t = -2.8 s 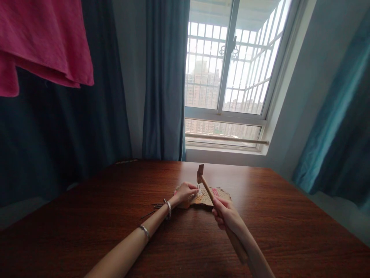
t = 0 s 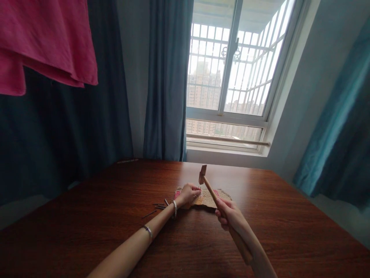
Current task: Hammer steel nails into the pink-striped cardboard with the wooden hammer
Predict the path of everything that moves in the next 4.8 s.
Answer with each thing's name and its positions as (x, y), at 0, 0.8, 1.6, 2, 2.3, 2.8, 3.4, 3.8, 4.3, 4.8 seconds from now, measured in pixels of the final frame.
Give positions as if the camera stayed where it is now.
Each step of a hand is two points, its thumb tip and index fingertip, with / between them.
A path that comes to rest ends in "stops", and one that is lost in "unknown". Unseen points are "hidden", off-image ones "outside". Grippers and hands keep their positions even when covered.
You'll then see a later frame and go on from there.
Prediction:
wooden-handled hammer: (219, 206) (242, 205) (243, 207) (244, 207) (245, 208) stops
steel nail: (149, 214) (149, 214) (149, 214) (149, 214) (149, 214) (149, 214) (148, 217) (156, 213) (198, 211) (201, 208)
left hand: (201, 191)/(200, 194) (194, 196)/(196, 186) (189, 212)/(197, 189) (189, 212)/(196, 188) (186, 194)/(191, 180) (158, 204)/(156, 203) (143, 217)/(147, 215) (155, 214)/(155, 215) (197, 212)/(195, 213) (197, 207)/(198, 206)
right hand: (216, 198)/(215, 204) (237, 203)/(237, 199) (241, 208)/(241, 201) (243, 210)/(242, 203) (243, 210)/(243, 204) (246, 209)/(246, 203) (242, 202)/(240, 197) (238, 200)/(233, 197) (204, 210)/(200, 208) (206, 205)/(203, 205)

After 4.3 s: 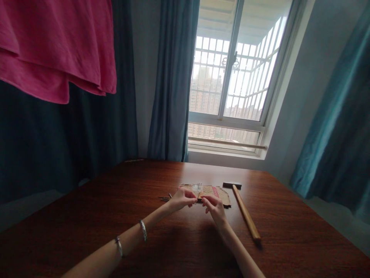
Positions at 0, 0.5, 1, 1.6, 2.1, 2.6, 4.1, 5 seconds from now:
wooden-handled hammer: (242, 206) (242, 206) (242, 206) (242, 206) (242, 206) (242, 206) (241, 204) (222, 197)
steel nail: (199, 199) (202, 197) (204, 182) (202, 184) stops
left hand: (198, 201)/(197, 203) (198, 198)/(199, 198) (195, 181)/(197, 172) (197, 187)/(200, 179) (199, 186)/(201, 179) (203, 185)/(203, 184) stops
right hand: (204, 199)/(201, 199) (205, 195)/(203, 196) (205, 180)/(203, 181) (204, 183)/(201, 183) (203, 185)/(201, 185) (203, 187)/(201, 188) (239, 202)/(242, 203) (221, 189)/(220, 195)

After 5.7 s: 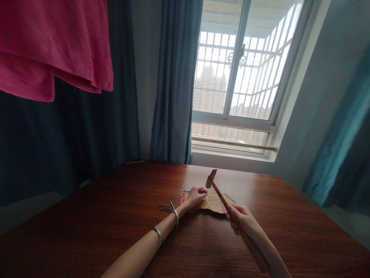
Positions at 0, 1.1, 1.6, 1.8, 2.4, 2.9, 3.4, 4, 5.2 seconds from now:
wooden-handled hammer: (230, 212) (230, 212) (237, 209) (244, 210) (246, 213) (247, 213) (250, 217) stops
steel nail: (166, 210) (166, 210) (166, 210) (166, 210) (166, 210) (166, 210) (166, 210) (162, 207) (206, 212)
left hand: (206, 194)/(207, 194) (206, 195)/(207, 195) (206, 195)/(207, 195) (206, 195)/(207, 193) (199, 196)/(206, 188) (199, 195)/(205, 187) (189, 181)/(192, 181) (159, 205)/(159, 207) (204, 216)/(204, 218)
right hand: (227, 204)/(227, 212) (227, 205)/(227, 214) (232, 204)/(230, 202) (241, 206)/(240, 203) (246, 213)/(245, 208) (249, 215)/(250, 217) (247, 208)/(248, 205) (241, 208)/(238, 207) (211, 215)/(207, 214)

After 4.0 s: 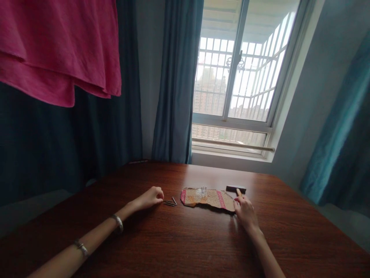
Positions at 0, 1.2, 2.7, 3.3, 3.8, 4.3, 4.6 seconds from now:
steel nail: (165, 202) (206, 206) (207, 190) stops
left hand: (163, 200)/(163, 201) (204, 208)/(204, 210) (206, 190)/(207, 186) (207, 189)/(208, 188) stops
right hand: (237, 202)/(235, 201) (209, 206)/(206, 206) (210, 188)/(207, 189) (209, 189)/(206, 190) (209, 190)/(207, 191) (209, 191)/(206, 193) (222, 190)/(219, 187)

